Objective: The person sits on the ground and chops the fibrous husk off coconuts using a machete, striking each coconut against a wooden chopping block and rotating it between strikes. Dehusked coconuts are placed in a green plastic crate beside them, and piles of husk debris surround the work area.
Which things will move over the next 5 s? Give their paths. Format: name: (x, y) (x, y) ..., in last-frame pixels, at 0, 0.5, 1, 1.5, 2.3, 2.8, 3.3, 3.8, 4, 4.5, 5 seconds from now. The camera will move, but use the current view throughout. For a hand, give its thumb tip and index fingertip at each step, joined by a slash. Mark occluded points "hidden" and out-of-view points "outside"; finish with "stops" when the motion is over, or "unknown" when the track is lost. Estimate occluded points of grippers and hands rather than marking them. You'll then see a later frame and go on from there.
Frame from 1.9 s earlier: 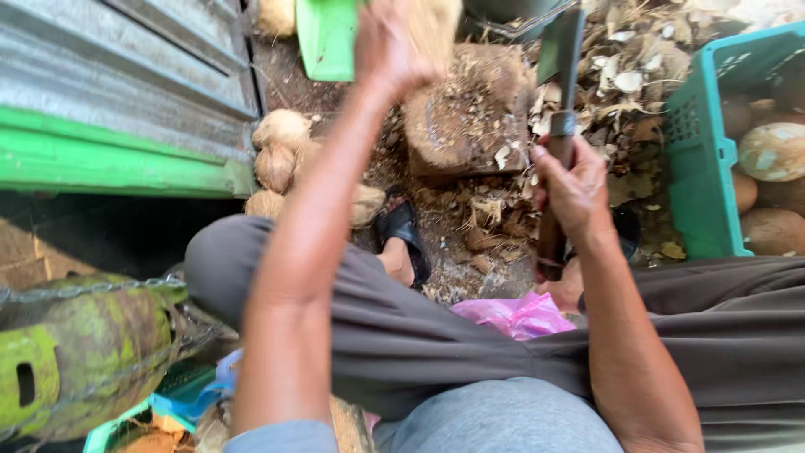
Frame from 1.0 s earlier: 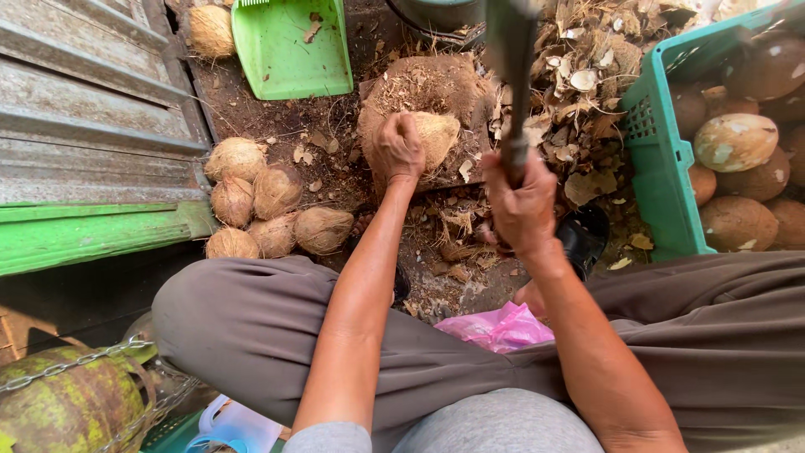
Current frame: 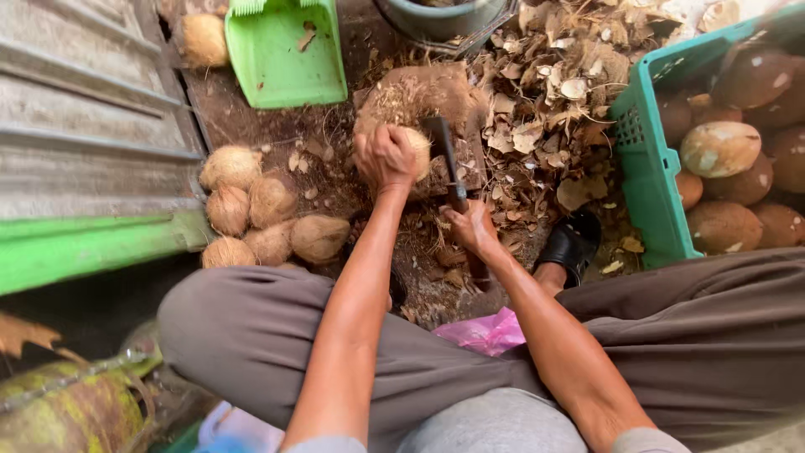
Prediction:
brown fibrous coconut: (404, 154) (410, 153) (410, 154) (406, 165) (380, 148) (396, 144) (403, 150) (407, 155) (402, 154) (391, 153) (372, 159)
machete with wooden handle: (457, 190) (499, 143) (499, 146) (473, 167) (450, 184) (466, 157) (467, 163) (457, 185) (464, 172) (449, 189) (509, 138)
left hand: (391, 121)/(393, 136) (385, 113)/(387, 142) (380, 130)/(388, 146) (387, 129)/(383, 153) (362, 130)/(364, 143) (399, 126)/(376, 131) (386, 123)/(385, 127) (396, 130)/(391, 131) (396, 128)/(391, 133) (402, 128)/(380, 134) (360, 143)/(356, 137)
right hand: (441, 193)/(449, 204) (467, 170)/(480, 193) (463, 174)/(470, 195) (452, 184)/(463, 206) (440, 203)/(450, 211) (450, 176)/(462, 193) (448, 183)/(464, 202) (441, 193)/(450, 209) (447, 187)/(459, 205) (436, 208)/(447, 219) (492, 168)/(519, 137)

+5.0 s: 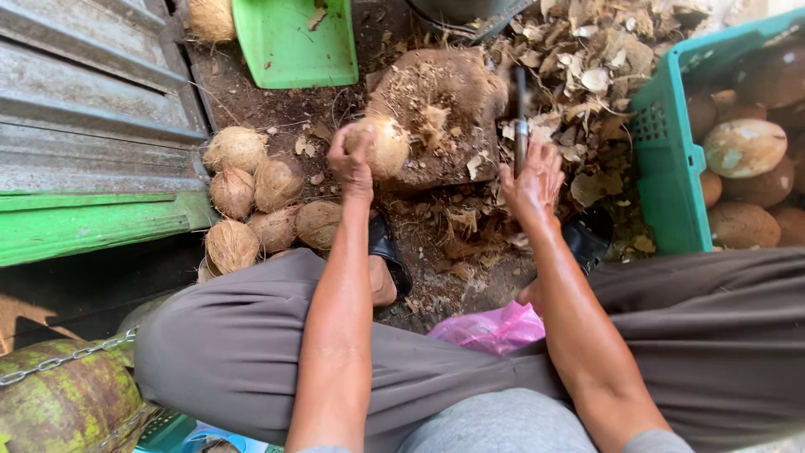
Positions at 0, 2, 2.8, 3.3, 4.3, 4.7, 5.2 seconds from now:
brown fibrous coconut: (379, 147) (400, 131) (417, 135) (424, 137) (421, 142) stops
machete with wooden handle: (521, 130) (518, 133) (538, 117) (554, 83) (491, 173) (481, 170) (467, 179)
left hand: (368, 130)/(363, 124) (390, 114)/(371, 109) (413, 112)/(405, 107) (406, 108)/(412, 120) (403, 117)/(408, 130) stops

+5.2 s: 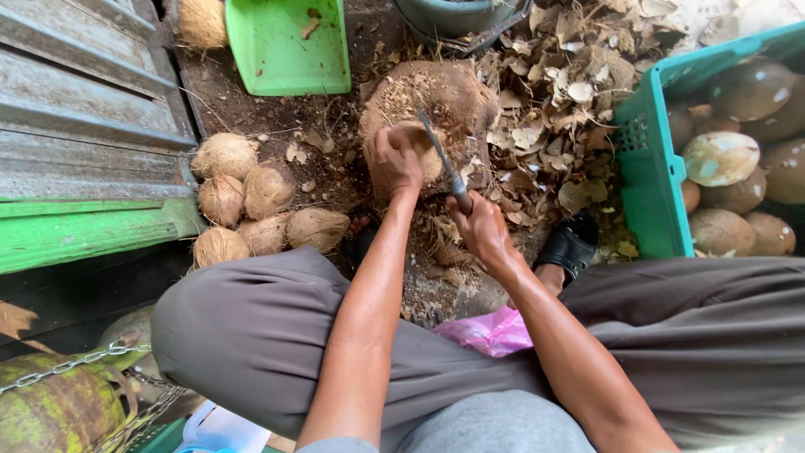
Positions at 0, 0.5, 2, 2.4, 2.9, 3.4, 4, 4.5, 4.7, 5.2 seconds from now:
machete with wooden handle: (458, 186) (459, 186) (453, 180) (450, 181) (476, 164) (476, 164) (450, 186) (451, 181) (453, 180) (460, 179)
left hand: (397, 126)/(400, 136) (401, 136)/(400, 140) (386, 121)/(390, 141) (386, 124)/(392, 143) (404, 132)/(394, 145) (388, 119)/(388, 123) (384, 127)/(393, 140) (385, 133)/(394, 144) (394, 128)/(400, 139) (394, 131)/(400, 137)
right hand: (451, 195)/(461, 209) (450, 197)/(462, 212) (445, 194)/(452, 208) (437, 196)/(450, 214) (462, 186)/(473, 196) (462, 186)/(468, 193) (444, 191)/(453, 208) (438, 193)/(446, 206) (447, 189)/(451, 206) (452, 196)/(459, 209)

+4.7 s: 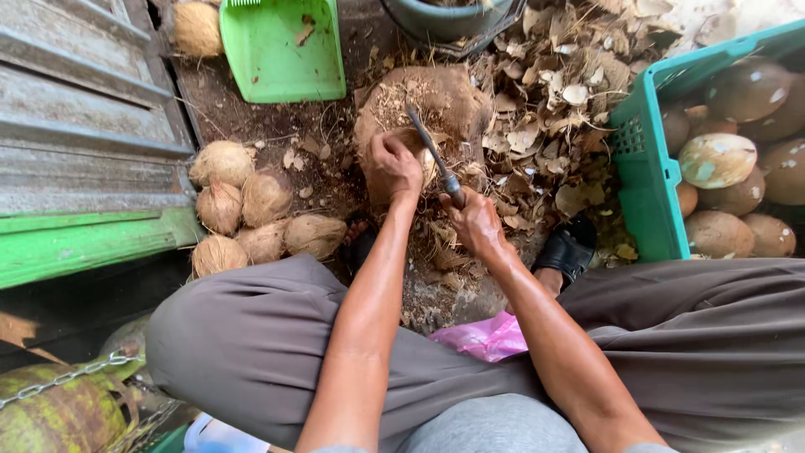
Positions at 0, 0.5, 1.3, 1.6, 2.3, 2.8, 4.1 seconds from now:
machete with wooden handle: (450, 184) (457, 183) (468, 178) (478, 166) (458, 181) (457, 181) (482, 168)
left hand: (391, 132)/(397, 143) (390, 135)/(397, 140) (405, 131)/(384, 132) (389, 126)/(393, 136) (393, 123)/(399, 136) (391, 132)/(396, 142) (391, 125)/(398, 133)
right hand: (444, 192)/(449, 210) (450, 199)/(457, 212) (453, 195)/(467, 210) (461, 188)/(472, 203) (447, 199)/(459, 216) (441, 197)/(452, 214) (464, 188)/(473, 192)

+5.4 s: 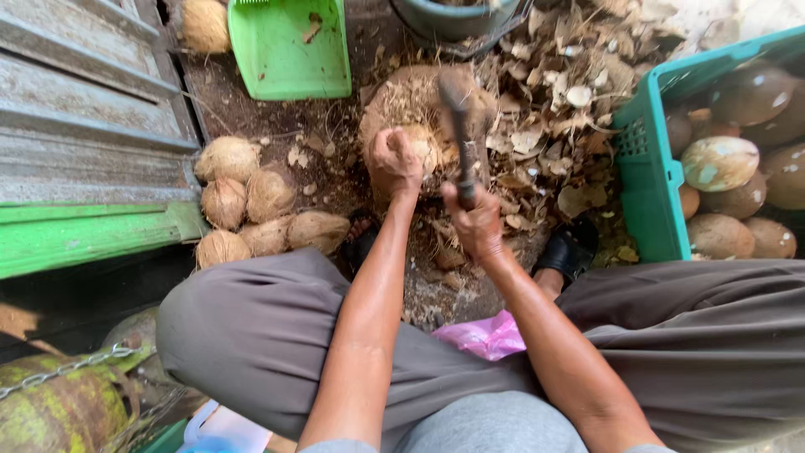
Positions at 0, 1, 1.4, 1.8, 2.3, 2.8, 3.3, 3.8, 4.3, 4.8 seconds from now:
left hand: (395, 129)/(399, 139) (389, 132)/(395, 133) (390, 124)/(401, 139) (396, 125)/(407, 141) (415, 131)/(414, 142) (404, 131)/(409, 140) (409, 139)/(416, 151) (400, 133)/(408, 143) stops
right hand: (448, 191)/(453, 203) (450, 201)/(460, 214) (451, 196)/(469, 217) (456, 187)/(468, 209) (452, 193)/(465, 211) (457, 192)/(470, 211) (455, 185)/(468, 206) (454, 202)/(461, 217) stops

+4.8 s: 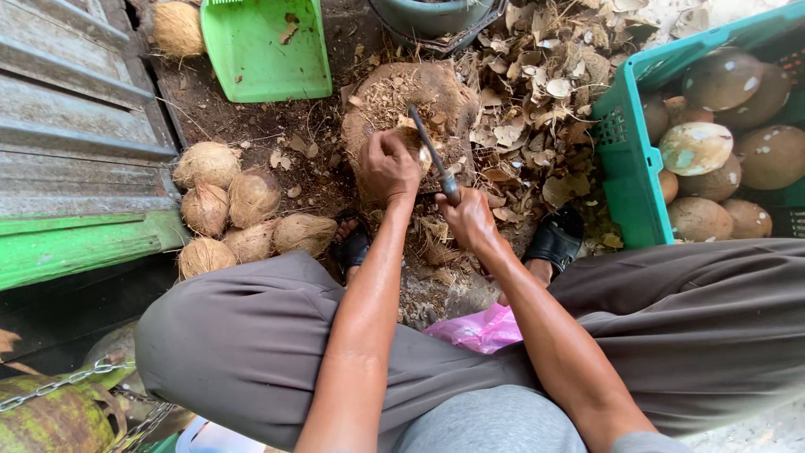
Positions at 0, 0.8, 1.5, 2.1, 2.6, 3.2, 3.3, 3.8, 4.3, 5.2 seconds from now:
machete with wooden handle: (448, 184) (455, 179) (443, 182) (462, 163) (436, 184) (480, 156) (467, 163) (439, 182) (442, 183) (433, 184)
right hand: (438, 192)/(451, 212) (443, 200)/(455, 210) (433, 191)/(444, 204) (437, 180)/(446, 201) (435, 193)/(440, 203) (457, 173)/(469, 194) (446, 177)/(458, 197) (426, 186)/(439, 209) (429, 194)/(438, 207) (423, 196)/(431, 204)

